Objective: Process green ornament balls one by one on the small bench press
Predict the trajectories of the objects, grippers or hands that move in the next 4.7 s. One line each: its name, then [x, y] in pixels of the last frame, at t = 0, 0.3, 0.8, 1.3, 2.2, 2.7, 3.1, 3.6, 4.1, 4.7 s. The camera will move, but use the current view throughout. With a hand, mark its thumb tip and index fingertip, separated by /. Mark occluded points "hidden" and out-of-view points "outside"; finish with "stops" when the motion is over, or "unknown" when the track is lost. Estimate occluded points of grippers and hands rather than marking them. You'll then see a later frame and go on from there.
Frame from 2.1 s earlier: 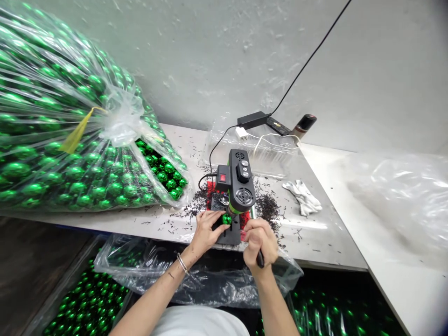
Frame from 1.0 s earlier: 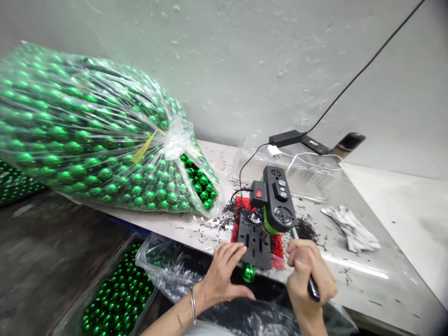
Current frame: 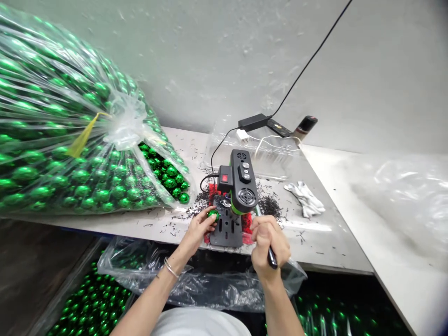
black press lever handle: [270, 255] [270, 256] [269, 256] [269, 256] [249, 251] [278, 249] [272, 251] [272, 253] stops
shiny green ornament ball: [214, 216] [226, 221] [229, 220] [229, 220] [228, 221] [227, 234] stops
shiny green ornament ball: [184, 198] [184, 198] [184, 198] [184, 198] [184, 198] [184, 198] [187, 197] [208, 210] [216, 211] [226, 219]
left hand: [217, 216]/[216, 207] [228, 225]/[226, 215] [232, 224]/[228, 217] [233, 223]/[229, 216] [232, 226]/[229, 218] [230, 252]/[222, 218] [185, 200]/[189, 193] [207, 209]/[210, 204] [215, 210]/[216, 201] [227, 224]/[226, 214]
right hand: [261, 227]/[253, 243] [260, 227]/[253, 244] [259, 228]/[252, 244] [260, 229]/[251, 244] [250, 242]/[240, 245] [265, 220]/[258, 239] [261, 225]/[255, 243] stops

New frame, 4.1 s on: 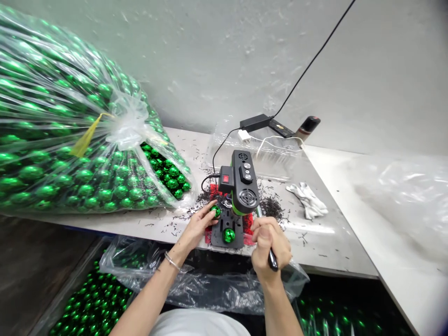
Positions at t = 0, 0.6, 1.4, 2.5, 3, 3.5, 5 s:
black press lever handle: [271, 257] [270, 257] [261, 259] [277, 248] [276, 251] [272, 238] [272, 238]
shiny green ornament ball: [216, 212] [227, 220] [230, 222] [216, 265] hidden hidden hidden
shiny green ornament ball: hidden hidden hidden hidden [173, 187] [185, 206] [191, 206]
large clear bag of green balls with yellow tie: [76, 129] [76, 129] [76, 129] [76, 129] [76, 129] [76, 129] outside
left hand: [216, 211]/[217, 201] [228, 225]/[227, 215] [231, 227]/[230, 217] [216, 241]/[210, 213] [179, 191]/[175, 181] [191, 210]/[188, 199] [158, 201]/[165, 202]
right hand: [261, 228]/[253, 245] [261, 229]/[252, 245] [256, 237]/[246, 245] [265, 221]/[259, 239] [264, 222]/[256, 239] [228, 245]/[233, 233] [189, 204]/[192, 198]

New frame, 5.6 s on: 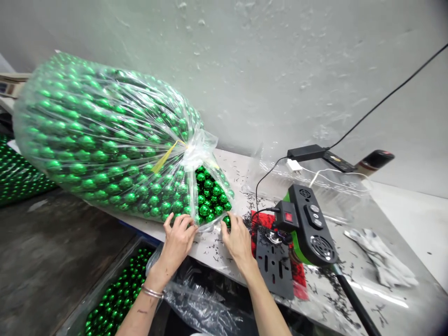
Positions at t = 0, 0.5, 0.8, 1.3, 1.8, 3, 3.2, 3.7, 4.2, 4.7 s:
black press lever handle: [360, 308] [360, 308] [360, 308] [360, 308] [360, 308] [321, 315] [311, 309] outside [366, 331] [366, 335]
shiny green ornament ball: [227, 221] [226, 227] [233, 248] [241, 252] [267, 256] [277, 262] [277, 263] [263, 319] hidden hidden
shiny green ornament ball: hidden hidden hidden hidden hidden hidden hidden hidden [234, 214] [238, 229]
large clear bag of green balls with yellow tie: [122, 145] [116, 144] [179, 161] stops
left hand: [194, 227]/[198, 231] [205, 228]/[210, 228] [236, 257]/[236, 240] [238, 247]/[240, 249] [276, 263]/[266, 249] [282, 270]/[276, 253] [283, 271]/[277, 254] [264, 331]/[266, 305] [235, 221]/[237, 214] [237, 226]/[237, 220]
right hand: [225, 222]/[225, 212] [222, 229]/[225, 217] [233, 253]/[233, 237] [258, 304]/[250, 290] outside/[282, 321] [321, 316]/[301, 308] [309, 308]/[296, 306] [354, 296]/[336, 295] [347, 294]/[333, 299] [342, 294]/[331, 299]

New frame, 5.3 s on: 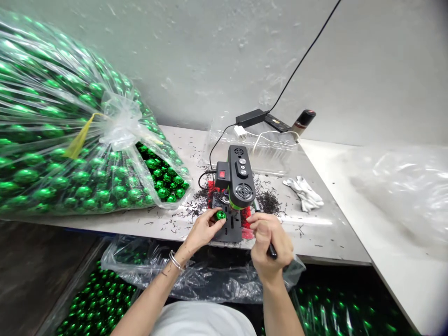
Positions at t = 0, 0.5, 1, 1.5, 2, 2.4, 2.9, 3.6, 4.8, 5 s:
black press lever handle: [270, 246] [269, 248] [259, 252] [253, 246] [266, 247] [271, 241] [269, 243] [269, 244] [265, 250] [254, 251]
shiny green ornament ball: [221, 216] [226, 216] [228, 217] [228, 217] [228, 217] [209, 270] hidden hidden hidden hidden
shiny green ornament ball: hidden hidden hidden hidden hidden hidden [176, 184] [180, 207] [228, 217] [228, 216]
left hand: [224, 219]/[223, 211] [227, 219]/[227, 210] [230, 221]/[227, 212] [231, 223]/[229, 212] [234, 224]/[229, 211] [211, 231]/[203, 211] [189, 188]/[184, 179] [183, 203]/[192, 201] [233, 222]/[230, 213] [233, 223]/[230, 212]
right hand: [260, 224]/[251, 231] [258, 226]/[250, 232] [252, 238]/[245, 244] [251, 243]/[242, 245] [257, 230]/[250, 242] [259, 220]/[252, 238] [259, 224]/[252, 240] [257, 225]/[250, 236] [256, 230]/[247, 239] [250, 239]/[242, 243]

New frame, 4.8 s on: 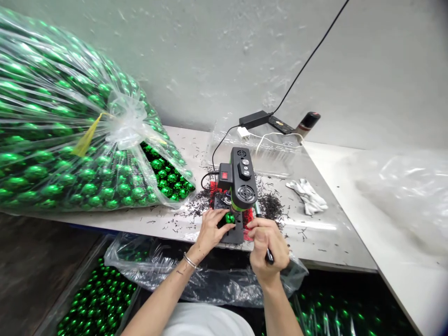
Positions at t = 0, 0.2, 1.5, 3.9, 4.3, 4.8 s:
black press lever handle: [267, 252] [256, 252] [273, 243] [267, 225] stops
shiny green ornament ball: [230, 217] [229, 217] [195, 263] hidden hidden hidden
large clear bag of green balls with yellow tie: [76, 126] [76, 126] [76, 126] outside outside outside
left hand: [235, 223]/[232, 214] [235, 224]/[232, 213] [197, 199]/[194, 190] [130, 189]/[129, 170] [118, 190]/[119, 170] [123, 191]/[125, 171]
right hand: [258, 231]/[249, 240] [252, 240]/[244, 245] [263, 221]/[253, 230] unknown

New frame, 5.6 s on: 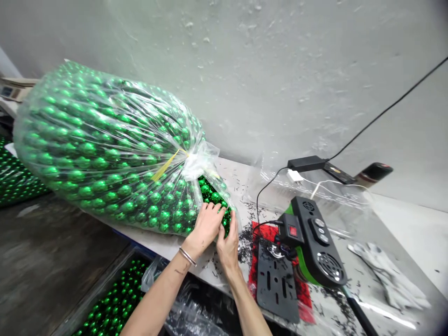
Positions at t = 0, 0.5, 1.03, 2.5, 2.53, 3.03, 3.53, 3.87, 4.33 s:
black press lever handle: [363, 318] [363, 318] [363, 318] [363, 318] [363, 318] outside outside outside outside
shiny green ornament ball: hidden [220, 225] [246, 264] [278, 277] [279, 278] [279, 278] [281, 279] [280, 278] outside
shiny green ornament ball: hidden hidden hidden [273, 267] [273, 267] [273, 267] [273, 267] [273, 267] [265, 273]
large clear bag of green balls with yellow tie: [119, 149] [124, 152] [185, 172] stops
left hand: [218, 217]/[226, 208] [216, 220]/[224, 218] [245, 264]/[245, 250] [282, 285]/[277, 269] [282, 286]/[278, 269] [284, 287]/[279, 270] [285, 287]/[280, 271] [284, 286]/[281, 270] [254, 274]/[249, 259]
right hand: [223, 226]/[233, 210] [228, 233]/[236, 217] outside/[245, 321] outside outside outside [315, 327]/[299, 326] [357, 333]/outside [361, 326]/outside

